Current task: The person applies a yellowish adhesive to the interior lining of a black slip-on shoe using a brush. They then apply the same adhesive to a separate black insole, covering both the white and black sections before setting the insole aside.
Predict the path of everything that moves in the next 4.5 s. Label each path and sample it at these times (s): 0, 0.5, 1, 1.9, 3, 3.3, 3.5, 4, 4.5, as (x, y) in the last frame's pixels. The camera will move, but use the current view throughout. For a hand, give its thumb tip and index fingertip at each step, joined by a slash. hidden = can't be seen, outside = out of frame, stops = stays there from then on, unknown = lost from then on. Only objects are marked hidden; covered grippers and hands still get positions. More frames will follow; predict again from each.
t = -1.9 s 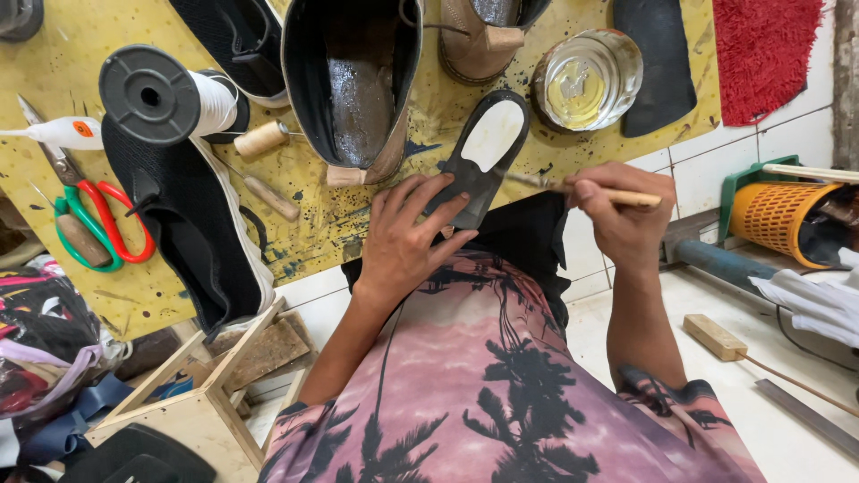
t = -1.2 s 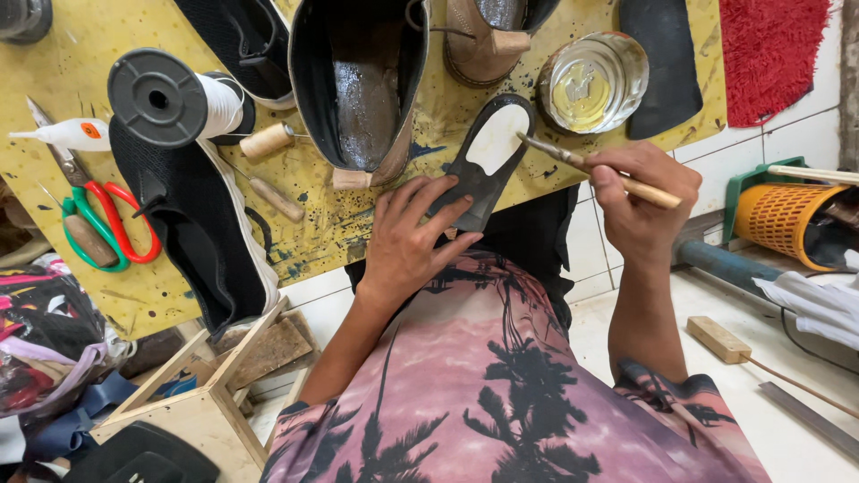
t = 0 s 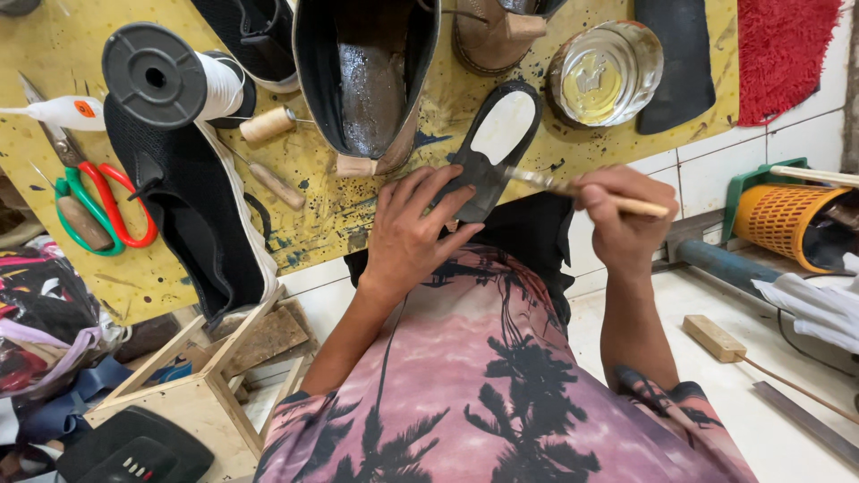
wooden-handled glue brush: (585, 193) (700, 140) (674, 133) (579, 195) (552, 217) (541, 218) (556, 186) (532, 205) (504, 201)
left hand: (479, 219)/(473, 188) (461, 217)/(468, 194) (455, 209)/(459, 185) (451, 204)/(449, 187) (438, 196)/(440, 190) (441, 195)/(437, 191) (437, 193)/(437, 183) (424, 186)/(424, 175) (421, 183)/(424, 174)
right hand: (588, 184)/(573, 190) (715, 137)/(706, 129) (684, 108)/(662, 118) (596, 188)/(577, 180) (546, 208)/(542, 209) (537, 207)/(532, 211) (558, 180)/(546, 177) (528, 194)/(524, 200) (497, 201)/(494, 199)

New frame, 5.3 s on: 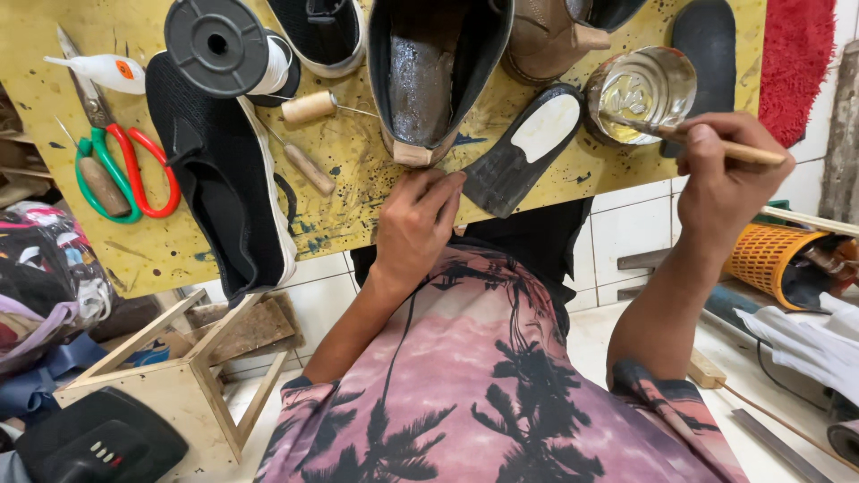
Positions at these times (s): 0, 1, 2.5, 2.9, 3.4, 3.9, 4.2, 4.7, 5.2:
wooden-handled glue brush: (691, 137) (555, 192) (546, 196) (567, 181) (585, 204) (685, 184) (707, 155) (763, 164) (597, 164)
right hand: (706, 122)/(687, 122) (550, 189)/(553, 181) (540, 196)/(534, 194) (560, 176)/(555, 176) (576, 200)/(571, 205) (704, 182)/(683, 176) (725, 141)/(702, 149) (830, 159)/(775, 164) (604, 154)/(596, 155)

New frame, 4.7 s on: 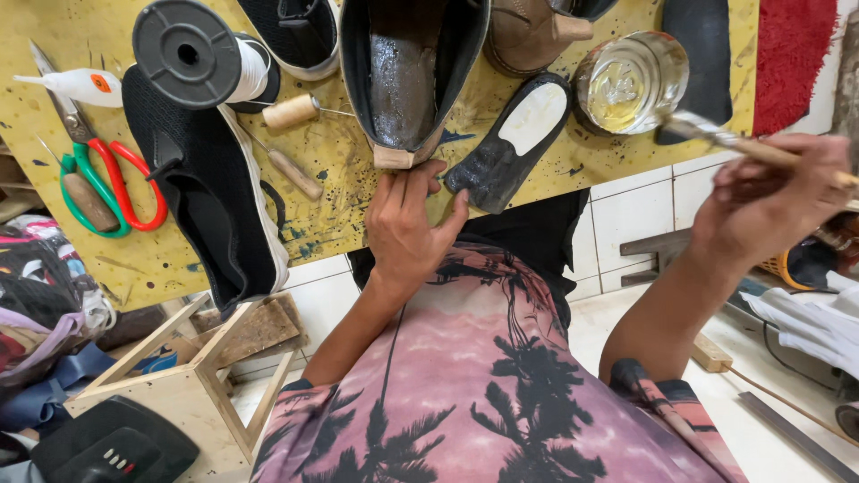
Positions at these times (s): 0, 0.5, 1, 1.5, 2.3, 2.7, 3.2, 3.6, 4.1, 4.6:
wooden-handled glue brush: (758, 152) (586, 159) (566, 182) (571, 164) (581, 171) (586, 211) (709, 131) (738, 157) (618, 196) (582, 214)
left hand: (458, 188)/(442, 170) (454, 185)/(443, 167) (458, 191)/(443, 168) (454, 188)/(444, 176) (456, 185)/(452, 175) (458, 187)/(460, 177) (492, 214)/(464, 168) (508, 226)/(472, 167) (467, 193)/(464, 173) (464, 187)/(464, 170)
right hand: (828, 145)/(771, 150) (593, 149)/(585, 150) (549, 170)/(555, 174) (564, 152)/(564, 163) (584, 166)/(578, 169) (576, 201)/(571, 208) (722, 114)/(702, 117) (773, 132)/(773, 151) (638, 188)/(620, 186) (577, 203)/(578, 212)

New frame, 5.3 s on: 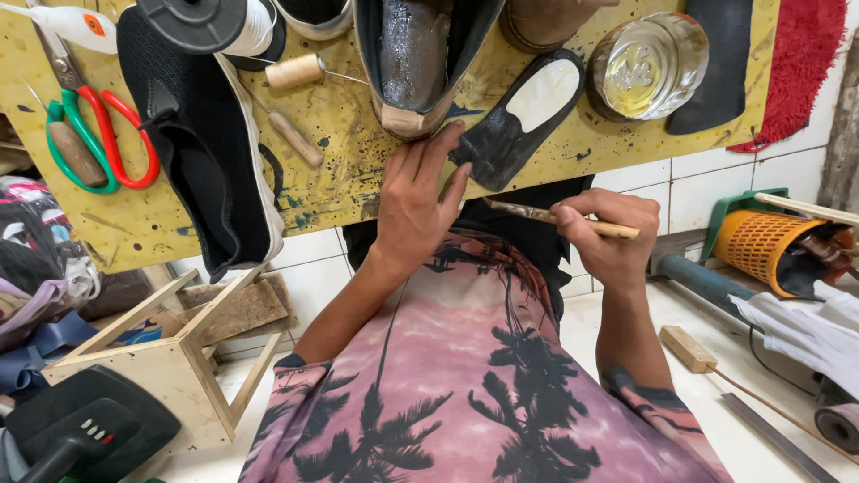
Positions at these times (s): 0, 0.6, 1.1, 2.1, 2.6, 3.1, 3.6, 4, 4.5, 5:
wooden-handled glue brush: (561, 219) (554, 214) (577, 176) (522, 193) (549, 174) (540, 177) (524, 180) (541, 180) (616, 181) (825, 132)
black insole with cream-white pad: (518, 119) (515, 122) (518, 118) (517, 118) (513, 122) (511, 121) (514, 119) (516, 117) (519, 119) (554, 112)
left hand: (465, 163)/(462, 124) (443, 153)/(455, 118) (446, 153)/(455, 122) (433, 154)/(455, 113) (446, 169)/(446, 142) (469, 177)/(445, 129) (466, 177)/(444, 130) (469, 178)/(444, 133) (464, 171)/(451, 145) (510, 199)/(491, 140)
right hand: (555, 203)/(556, 216) (551, 195)/(551, 208) (583, 164)/(573, 170) (507, 192)/(508, 191) (550, 163)/(544, 166) (542, 159)/(535, 172) (514, 175)/(513, 175) (533, 175)/(532, 178) (633, 176)/(618, 174) (656, 133)/(740, 150)

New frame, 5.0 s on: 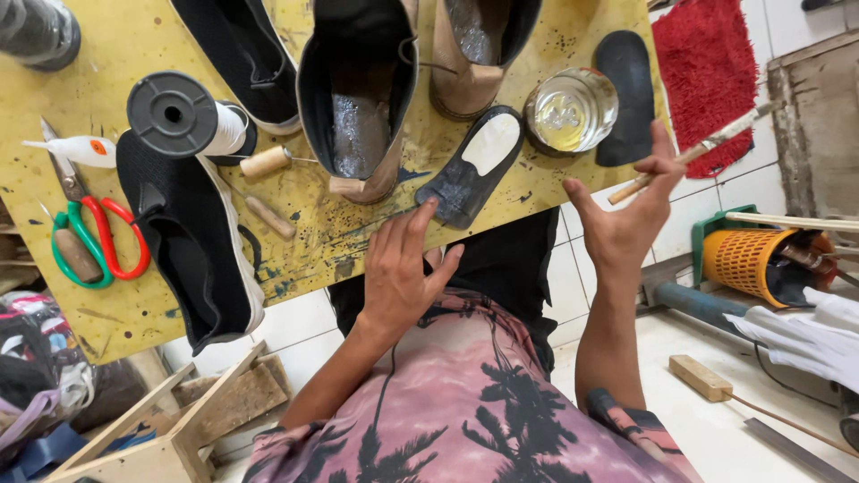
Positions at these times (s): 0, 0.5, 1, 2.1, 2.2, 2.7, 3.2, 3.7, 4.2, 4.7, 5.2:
wooden-handled glue brush: (694, 153) (678, 163) (732, 303) (530, 176) (548, 176) (802, 142) (597, 20) (717, 132) (641, 244) (654, 152) (639, 127)
black insole with cream-white pad: (472, 166) (493, 165) (501, 165) (524, 144) (526, 147) (584, 128) outside (488, 48) stops
black insole with bright white pad: (628, 97) (643, 105) (633, 207) (393, 259) (396, 263) (383, 274) (373, 258) (430, 260) (468, 232) (485, 206) (478, 189)
left hand: (460, 245)/(432, 196) (481, 233)/(458, 184) (501, 302)/(472, 262) (345, 252)/(345, 244) (348, 251)/(351, 243) (411, 261)/(382, 267) (403, 248)/(369, 259) (416, 234)/(394, 260) (449, 198)/(430, 209) (436, 195)/(443, 188) (468, 221)/(466, 205)
right hand: (567, 172)/(638, 177) (623, 153)/(650, 165) (685, 282)/(694, 325) (497, 194)/(508, 201) (502, 191)/(520, 197) (692, 81)/(774, 130) (479, 36)/(517, 72) (536, 153)/(597, 183) (648, 297)/(648, 257) (663, 137)/(644, 144) (668, 112)/(640, 116)

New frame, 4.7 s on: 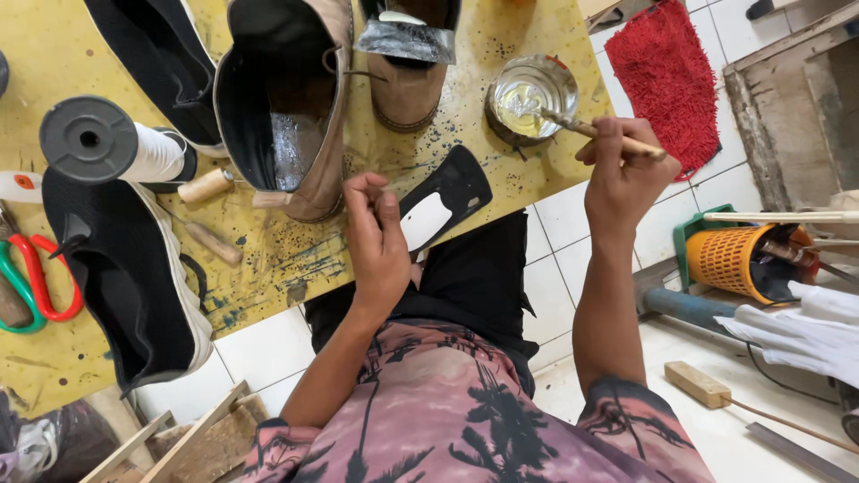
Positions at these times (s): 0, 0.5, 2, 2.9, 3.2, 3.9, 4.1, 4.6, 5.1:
wooden-handled glue brush: (601, 134) (584, 111) (609, 150) (541, 189) (544, 185) (566, 208) (541, 195) (544, 167) (539, 160)
black insole with bright white pad: (438, 204) (431, 187) (458, 171) (461, 171) (461, 169) (460, 171) (459, 172) (456, 179) (455, 179)
left hand: (377, 192)/(386, 185) (419, 220)/(416, 204) (445, 225)/(447, 196) (447, 227)/(446, 198) (447, 226)/(446, 197) (447, 223)/(446, 198) stops
right hand: (606, 117)/(591, 127) (610, 92)/(584, 100) (652, 146)/(613, 156) (536, 191)/(534, 176) (544, 186)/(534, 178) (567, 201)/(552, 200) (541, 189)/(531, 186) (545, 163)/(534, 160) (534, 157)/(530, 151)

